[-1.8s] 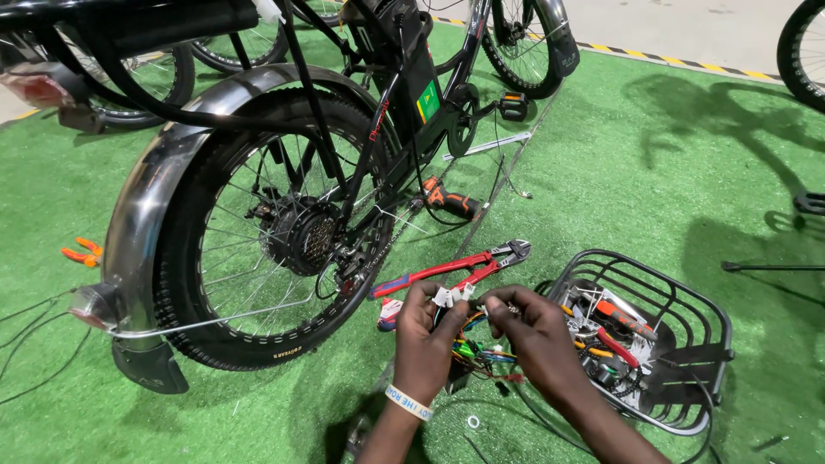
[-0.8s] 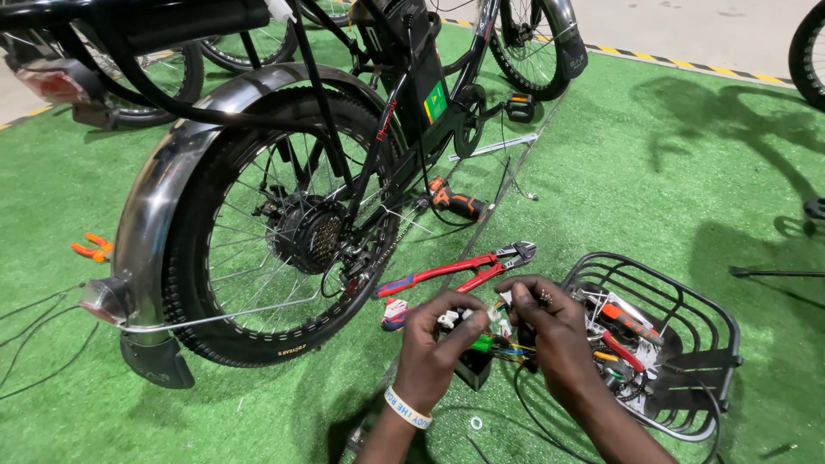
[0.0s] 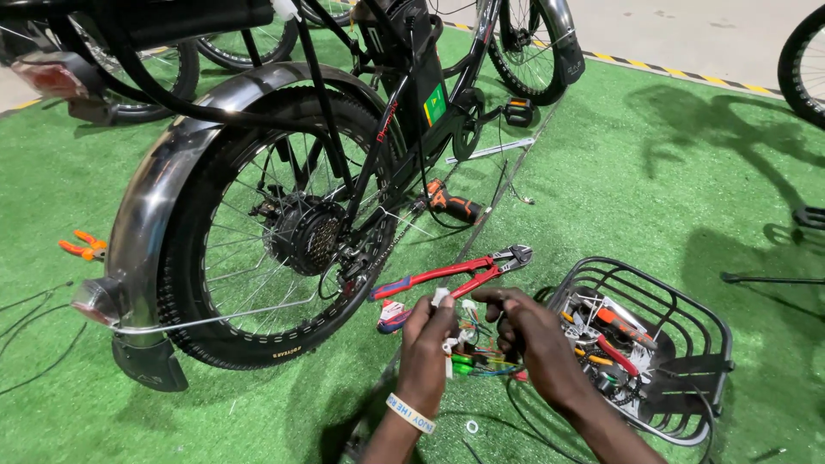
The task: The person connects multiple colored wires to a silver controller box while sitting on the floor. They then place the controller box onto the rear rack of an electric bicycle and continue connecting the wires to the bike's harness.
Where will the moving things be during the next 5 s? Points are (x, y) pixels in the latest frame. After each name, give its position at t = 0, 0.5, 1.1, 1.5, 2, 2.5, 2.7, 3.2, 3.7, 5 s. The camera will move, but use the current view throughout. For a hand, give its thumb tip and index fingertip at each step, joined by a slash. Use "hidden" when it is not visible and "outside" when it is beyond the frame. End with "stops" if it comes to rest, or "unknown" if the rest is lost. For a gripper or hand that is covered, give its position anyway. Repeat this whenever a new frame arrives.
controller box with colored wire bundle and white connectors: (472, 351) (463, 366) (466, 369) (468, 374) (465, 372) (466, 372) (469, 375) (473, 370) (479, 351) outside
left hand: (447, 304)/(460, 311) (450, 304)/(456, 313) (445, 302)/(463, 303) (464, 318)/(467, 311) (456, 319)/(460, 311) (460, 321)/(463, 311) (466, 324)/(472, 317) (444, 321)/(467, 311) (470, 322)/(474, 299) outside
right hand: (510, 303)/(473, 297) (472, 333)/(479, 310) (491, 317)/(483, 312) (487, 321)/(481, 318) (485, 319)/(482, 316) (492, 316)/(488, 309) (488, 321)/(486, 317) (503, 305)/(498, 298) (508, 312)/(498, 308) outside

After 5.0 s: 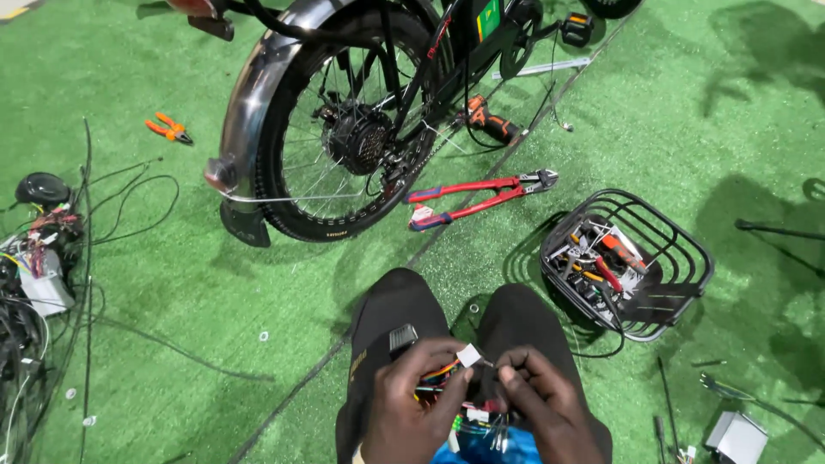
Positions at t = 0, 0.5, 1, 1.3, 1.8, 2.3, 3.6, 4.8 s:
controller box with colored wire bundle and white connectors: (459, 389) (447, 451) (418, 450) (417, 456) (419, 457) outside outside (437, 458)
left hand: (466, 378)/(462, 352) (436, 448)/(441, 418) (418, 451)/(422, 418) (422, 461)/(424, 434) outside/(425, 439) outside/(438, 448) outside (425, 451)/(430, 416)
right hand: (508, 377)/(496, 377) (473, 418)/(464, 415) (474, 431)/(474, 423) (480, 439)/(481, 434) (482, 451)/(482, 444) (488, 461)/(486, 454) outside outside/(473, 426)

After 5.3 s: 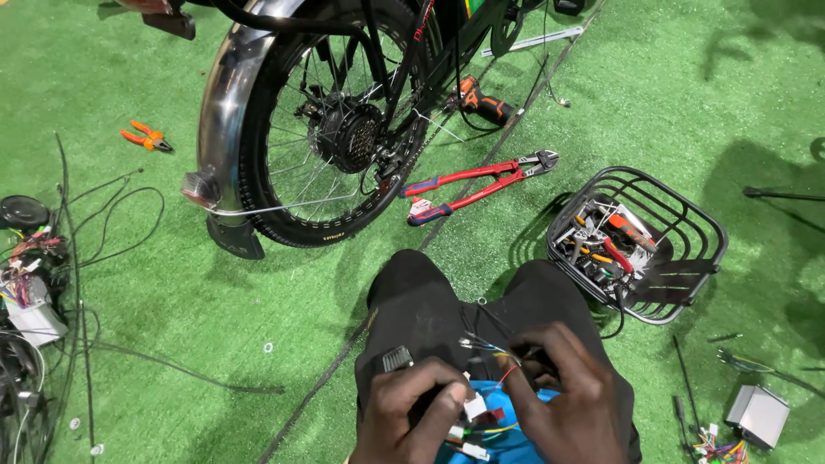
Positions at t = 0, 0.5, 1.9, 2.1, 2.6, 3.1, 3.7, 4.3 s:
controller box with colored wire bundle and white connectors: (464, 407) (462, 408) (451, 412) (454, 415) (458, 418) (467, 420) (474, 423) (468, 403)
left hand: (459, 396)/(466, 403) (471, 388)/(479, 393) (469, 417)/(471, 389) (475, 420)/(478, 394) (481, 424)/(483, 400) (487, 425)/(489, 413) (507, 426)/(490, 415) (467, 391)/(450, 368)
right hand: (509, 369)/(514, 351) (504, 389)/(496, 375) (522, 415)/(517, 409) (526, 419)/(521, 413) (521, 415)/(519, 412) (516, 423)/(523, 428) (527, 434)/(523, 436) (524, 409)/(507, 372)

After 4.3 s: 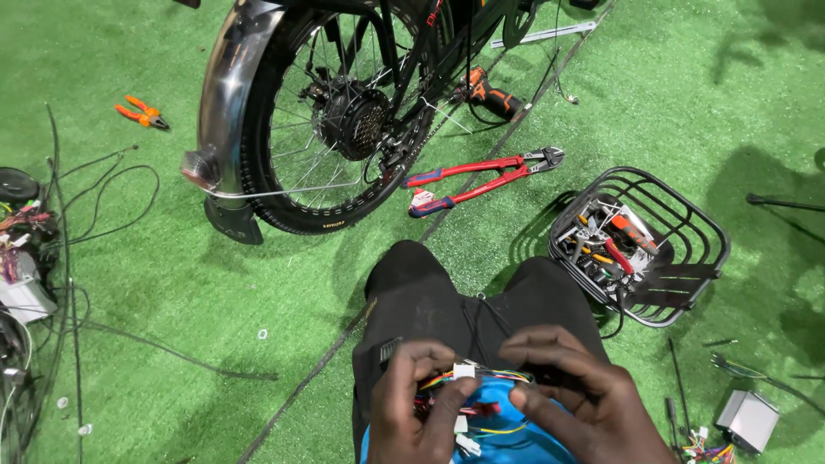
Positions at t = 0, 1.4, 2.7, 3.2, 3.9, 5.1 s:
controller box with colored wire bundle and white connectors: (464, 397) (450, 392) (444, 396) (441, 395) (445, 398) (451, 402)
left hand: (464, 385)/(448, 362) (447, 392)/(434, 349) (430, 382)/(419, 361) (436, 393)/(419, 367) (440, 396)/(420, 370) (452, 395)/(451, 377)
right hand: (520, 405)/(504, 367) (481, 396)/(476, 393) (479, 387)/(470, 387) (479, 389)/(473, 383) (474, 391)/(471, 388) (479, 394)/(484, 394)

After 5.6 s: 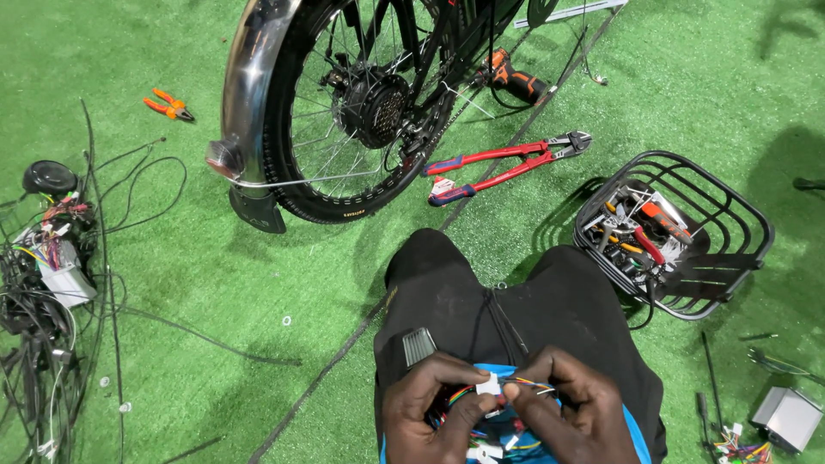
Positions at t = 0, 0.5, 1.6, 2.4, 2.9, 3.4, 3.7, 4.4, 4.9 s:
left hand: (487, 403)/(481, 388) (486, 395)/(485, 381) (474, 390)/(473, 358) (469, 389)/(467, 366) (459, 379)/(458, 355) (454, 371)/(452, 349) (452, 370)/(450, 348) (458, 378)/(452, 357) (452, 395)/(453, 372)
right hand: (516, 399)/(520, 404) (521, 396)/(517, 389) (515, 379)/(506, 373) (503, 378)/(496, 378) (504, 372)/(482, 368) (496, 387)/(493, 379) (497, 388)/(494, 383) (498, 402)/(500, 351) (502, 375)/(486, 342)

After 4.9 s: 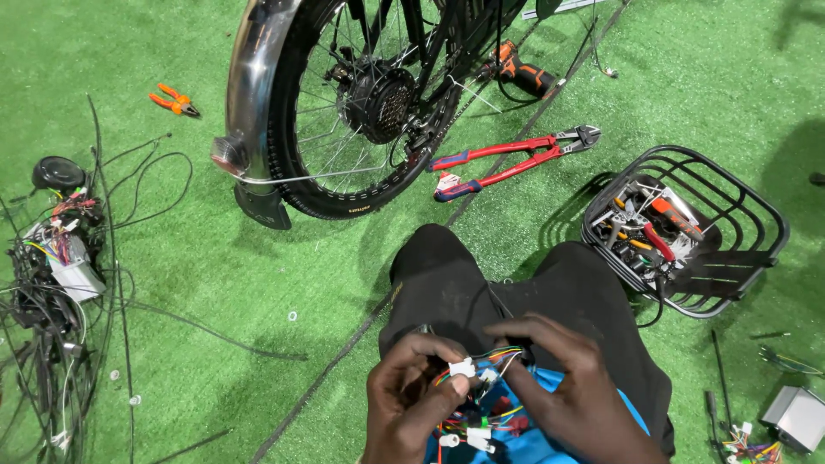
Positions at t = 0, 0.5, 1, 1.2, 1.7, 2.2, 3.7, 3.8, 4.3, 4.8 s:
left hand: (455, 391)/(456, 368) (456, 397)/(454, 376) (458, 390)/(454, 369) (463, 392)/(459, 370) (463, 387)/(459, 366) (466, 384)/(462, 368) (482, 401)/(476, 385) (472, 400)/(470, 385) (472, 403)/(471, 390) (485, 404)/(490, 417)
right hand: (505, 371)/(489, 338) (502, 364)/(497, 351) (503, 370)/(500, 356) (506, 366)/(501, 353) (501, 366)/(497, 360) (504, 371)/(500, 360) (515, 385)/(513, 373) (520, 386)/(514, 380) (529, 374)/(518, 382) (535, 403)/(536, 399)

